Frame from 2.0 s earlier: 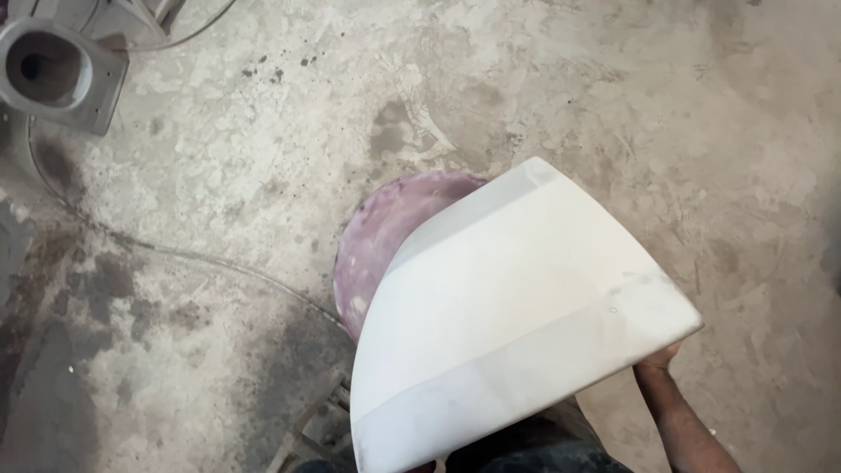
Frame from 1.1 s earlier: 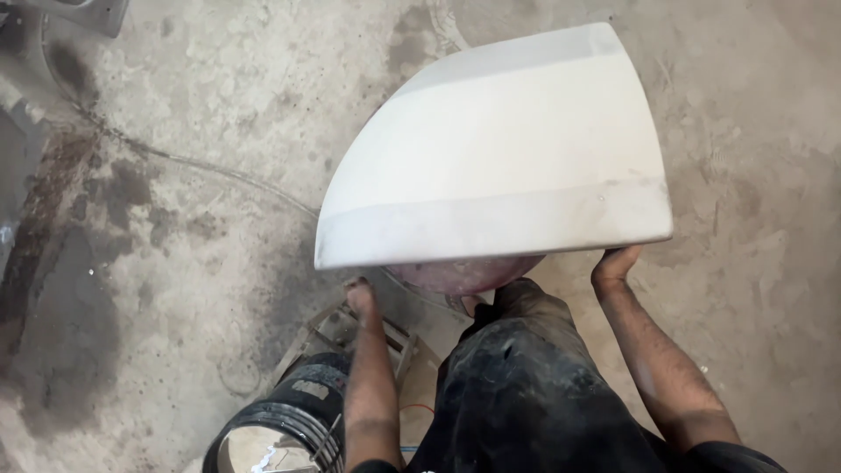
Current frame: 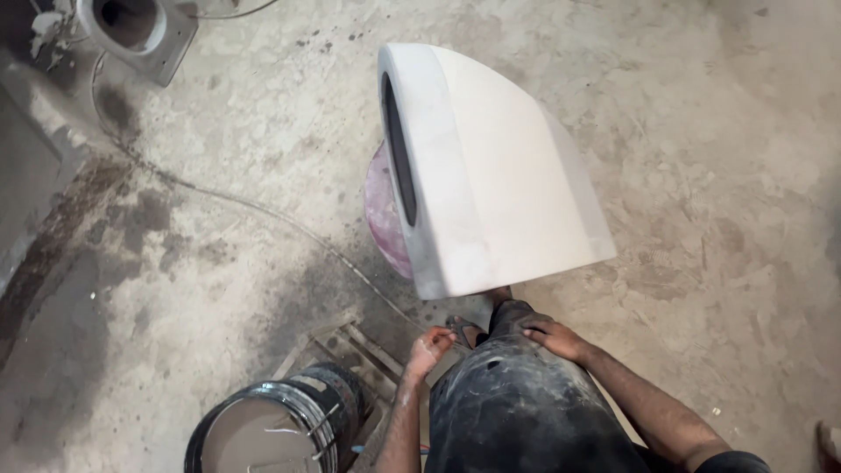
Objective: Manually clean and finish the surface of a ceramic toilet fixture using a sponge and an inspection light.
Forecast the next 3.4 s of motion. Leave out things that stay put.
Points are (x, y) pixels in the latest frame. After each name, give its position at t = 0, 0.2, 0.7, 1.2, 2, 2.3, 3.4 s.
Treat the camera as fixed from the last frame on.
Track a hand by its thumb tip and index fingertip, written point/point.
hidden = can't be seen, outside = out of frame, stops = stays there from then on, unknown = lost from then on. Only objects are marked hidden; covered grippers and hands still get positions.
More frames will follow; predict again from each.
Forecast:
white ceramic toilet bowl: (486, 181) (486, 181) (479, 186) (459, 156) (448, 175) (450, 179) (462, 179)
left hand: (450, 335)/(449, 332) (487, 330)/(488, 328) (492, 292)/(482, 280) (438, 246)/(429, 227) (392, 235)/(392, 229) (379, 236)/(388, 229) (397, 261)/(401, 252)
right hand: (523, 330)/(524, 322) (549, 338)/(547, 327) (575, 366)/(572, 371) (559, 306)/(557, 313) (560, 339)/(558, 344) (563, 349)/(559, 354) (572, 213)/(543, 224)

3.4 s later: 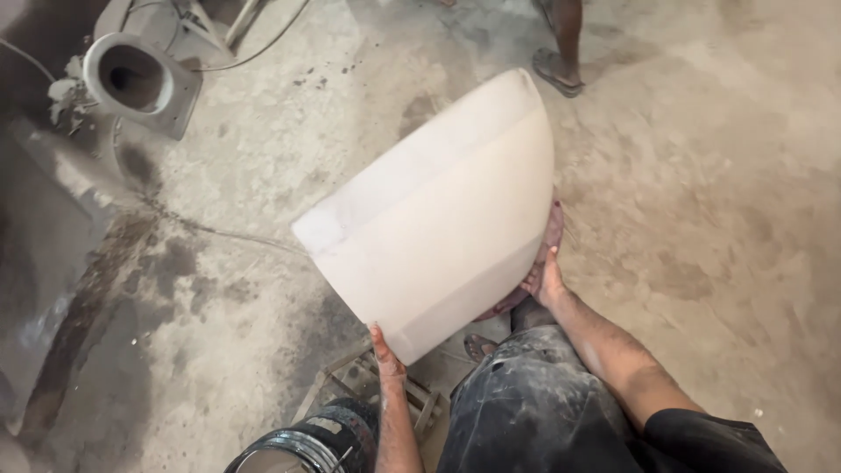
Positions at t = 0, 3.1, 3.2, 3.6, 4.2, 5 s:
white ceramic toilet bowl: (438, 217) (476, 293) (449, 277) (433, 255) (434, 230) (422, 226)
right hand: (552, 246)/(525, 256) (557, 115)/(547, 129) (526, 105)/(529, 108) (491, 95)/(488, 102) (494, 83)/(493, 93) (471, 89)/(475, 104)

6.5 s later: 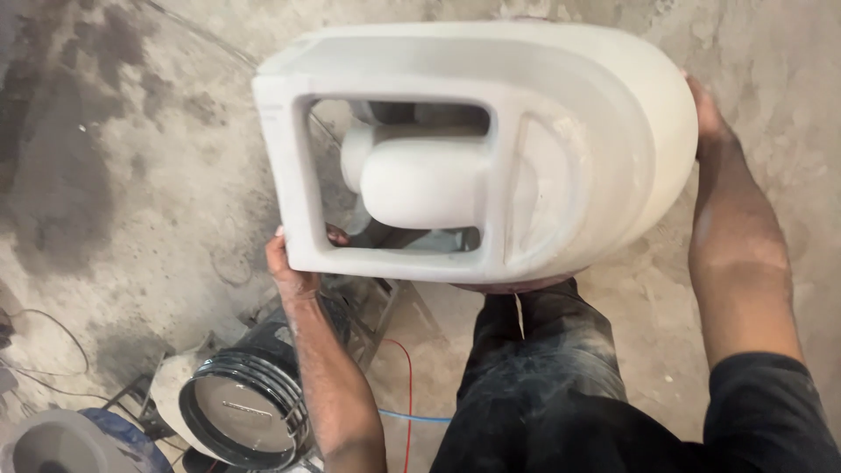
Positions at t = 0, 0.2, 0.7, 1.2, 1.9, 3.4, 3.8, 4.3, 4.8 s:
white ceramic toilet bowl: (473, 155) (478, 179) (485, 194) (431, 243) (411, 283) (425, 267) (447, 292) (455, 270) (480, 270)
blue air hose: (414, 418) (414, 418) (414, 418) (385, 435) (417, 455) (432, 391) (419, 446) (451, 401) (453, 317)
left hand: (280, 232)/(320, 216) (284, 244)/(326, 230) (292, 255)/(325, 233) (424, 400)/(429, 401) (424, 423)/(430, 417) (455, 363)/(449, 353) (443, 400)/(440, 384) (461, 368)/(461, 353) (460, 297)/(464, 303)
right hand: (685, 73)/(655, 79) (692, 121)/(658, 125) (711, 213)/(679, 191) (465, 301)/(466, 260) (429, 309)/(424, 289) (355, 273)/(348, 235) (379, 329)/(360, 300) (564, 322)/(557, 282) (539, 345)/(598, 319)

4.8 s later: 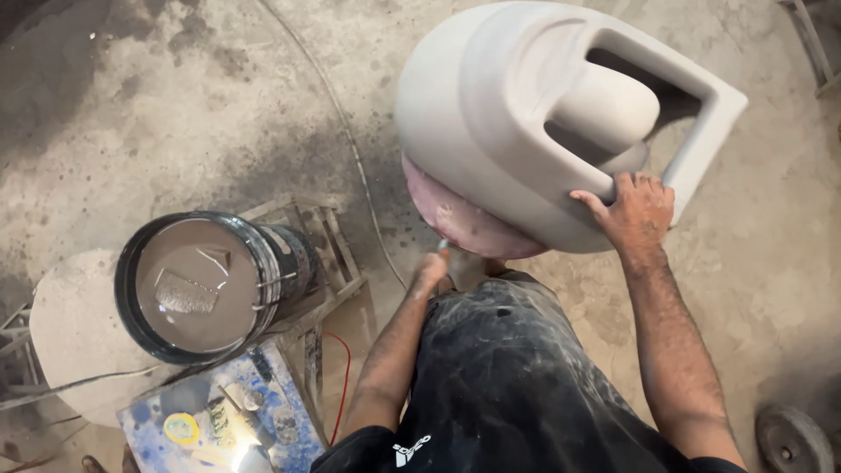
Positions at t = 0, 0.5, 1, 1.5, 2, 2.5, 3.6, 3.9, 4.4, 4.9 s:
white ceramic toilet bowl: (559, 121) (562, 125) (564, 131) (554, 130) (554, 130) (551, 125) (610, 144) (607, 143) (621, 144) (638, 132)
blue air hose: (443, 247) (450, 247) (453, 277) (425, 241) (431, 239) (431, 258) (435, 244) (435, 231) (443, 220) (443, 221)
left hand: (443, 248)/(437, 263) (452, 257)/(448, 256) (451, 282)/(444, 277) (426, 247)/(422, 254) (433, 243)/(424, 246) (439, 259)/(428, 261) (443, 249)/(437, 259) (443, 237)/(436, 250) (452, 225)/(444, 237) (452, 225)/(444, 237)
right hand: (571, 200)/(620, 185) (515, 201)/(555, 166) (523, 225)/(544, 203) (489, 233)/(515, 192) (483, 235)/(497, 191) (491, 255)/(496, 209) (515, 169)/(517, 157) (521, 158)/(537, 146) (538, 158)/(553, 143) (605, 196)/(614, 178)

